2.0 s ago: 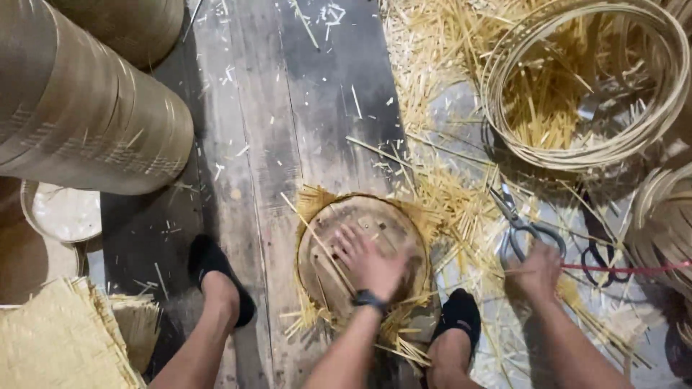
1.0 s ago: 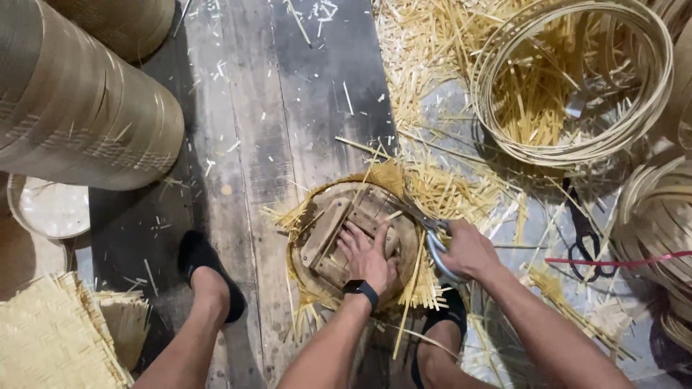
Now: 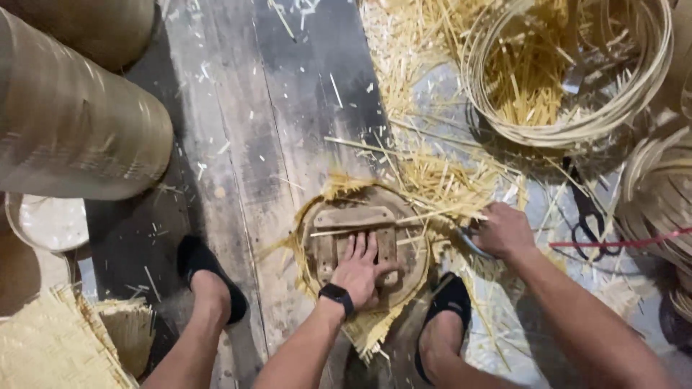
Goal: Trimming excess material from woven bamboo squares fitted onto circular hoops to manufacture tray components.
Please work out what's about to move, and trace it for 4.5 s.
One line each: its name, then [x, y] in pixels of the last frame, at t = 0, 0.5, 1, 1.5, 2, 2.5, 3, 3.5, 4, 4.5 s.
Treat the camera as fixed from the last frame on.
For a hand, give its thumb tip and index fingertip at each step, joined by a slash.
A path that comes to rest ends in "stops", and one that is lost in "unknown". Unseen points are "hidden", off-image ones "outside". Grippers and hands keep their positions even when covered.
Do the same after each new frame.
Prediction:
blue-gray scissors: [465, 230] [453, 217] [447, 218] [428, 219] [437, 213] [457, 224] [457, 229] [449, 225] [434, 228] [416, 213]
left hand: [373, 297]/[397, 259] [367, 293]/[387, 282] [405, 237]/[354, 217] [410, 267]/[372, 219] [398, 294]/[386, 233] [377, 303]/[383, 248] [401, 276]/[368, 236] [392, 303]/[379, 250] [363, 311]/[377, 263] [356, 298]/[377, 274]
right hand: [459, 228]/[466, 216] [457, 223]/[466, 213] [443, 222]/[459, 207] [436, 223]/[454, 210] [445, 223]/[458, 209] [457, 227]/[467, 217] [455, 234]/[458, 215] [451, 227]/[462, 213] [436, 229]/[456, 216] [432, 229]/[454, 217]

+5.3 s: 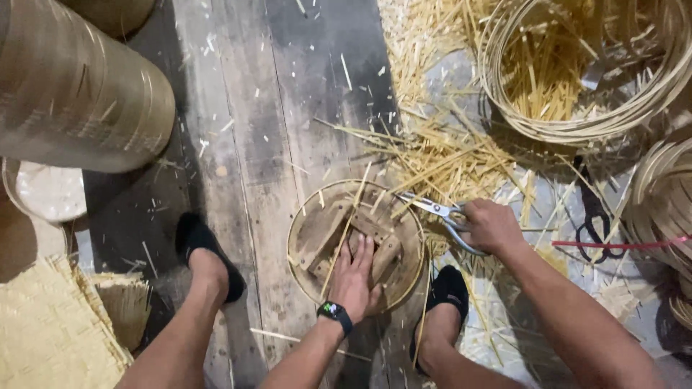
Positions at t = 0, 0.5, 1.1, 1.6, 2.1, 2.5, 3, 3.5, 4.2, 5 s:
blue-gray scissors: [448, 216] [503, 236] [492, 168] [496, 236] stops
round wooden mold: [356, 246] [352, 255] [353, 244] [373, 250] [393, 238] [392, 239] [364, 254] [353, 251] [329, 280] hidden
round woven bamboo tray: [356, 246] [356, 255] [349, 252] [357, 251] [368, 252] [362, 258] [359, 258] [362, 242] [351, 212] [309, 70]
left hand: [376, 290]/[364, 239] [370, 270]/[352, 245] [353, 260]/[335, 242] [332, 252]/[330, 224] [367, 183]/[365, 168] [379, 201]/[370, 204] [304, 222]/[303, 223] [340, 302]/[337, 298] [325, 269]/[308, 253] [290, 180]/[286, 175]
right hand: [449, 229]/[462, 214] [500, 244]/[507, 240] [498, 180]/[504, 178] [463, 249]/[477, 235] [418, 240]/[422, 233] [413, 242]/[418, 243] [423, 265]/[425, 266] [420, 267]/[424, 273] [377, 220]/[367, 216] [537, 264]/[506, 229]

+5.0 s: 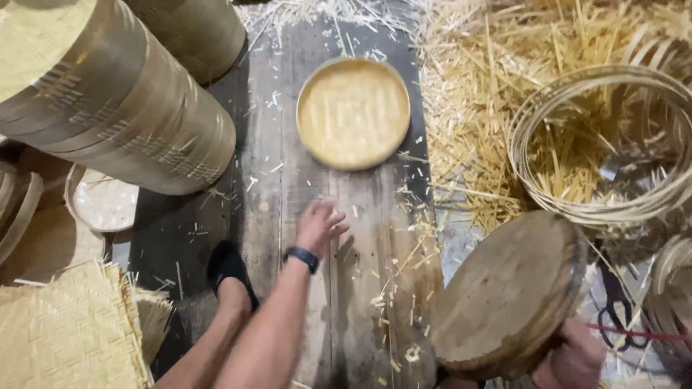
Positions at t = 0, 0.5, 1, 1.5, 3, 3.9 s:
round wooden mold: [508, 294] [413, 282] [359, 283] [334, 310] [334, 310] hidden
round woven bamboo tray: [354, 113] [338, 25] stops
woven bamboo square: [70, 330] [48, 336] [53, 320] [63, 286] [391, 253] [374, 262]
left hand: [330, 204]/[324, 200] [76, 310]/[42, 263] unknown
right hand: [557, 304]/[527, 270] [474, 266]/[446, 259] [428, 296]/[412, 297] [466, 282]/[451, 278] [378, 296]/[379, 266] [605, 193]/[606, 194]

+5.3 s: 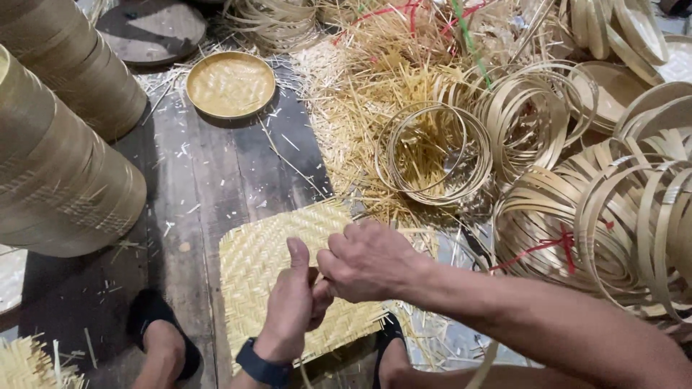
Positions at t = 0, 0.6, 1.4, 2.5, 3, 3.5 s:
thin bamboo hoop: [395, 346] [328, 223] [295, 208] [315, 292] [325, 310] [328, 310]
left hand: [288, 239]/[308, 295] [223, 238]/[238, 245] [214, 255]/[223, 269] [218, 240]/[248, 249] [235, 258]/[251, 254] [258, 253]/[252, 257]
right hand: [322, 275]/[354, 267] [420, 185]/[397, 188] [390, 225]/[379, 203] [381, 223]/[367, 219] [368, 226]/[357, 230] [368, 222]/[362, 233]

